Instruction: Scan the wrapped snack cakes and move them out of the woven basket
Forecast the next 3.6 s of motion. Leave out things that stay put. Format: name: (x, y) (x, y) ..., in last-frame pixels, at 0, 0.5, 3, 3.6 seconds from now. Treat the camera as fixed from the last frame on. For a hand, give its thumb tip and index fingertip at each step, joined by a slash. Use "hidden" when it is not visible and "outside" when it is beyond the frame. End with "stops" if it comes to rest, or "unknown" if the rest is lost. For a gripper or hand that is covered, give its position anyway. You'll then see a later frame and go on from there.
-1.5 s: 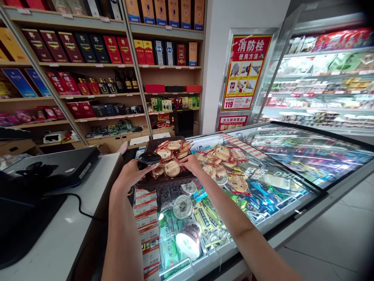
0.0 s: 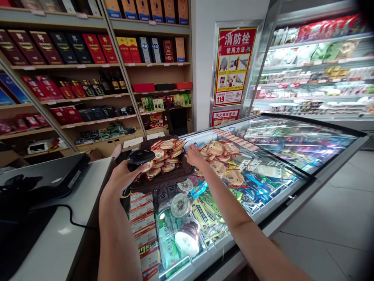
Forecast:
black handheld barcode scanner: (141, 158) (147, 159) (127, 151) (157, 143)
wrapped round snack cake: (168, 144) (168, 144) (158, 143) (176, 149)
left hand: (148, 164)/(140, 168) (154, 163)/(148, 169) (131, 159)/(123, 155) (162, 156)/(150, 154)

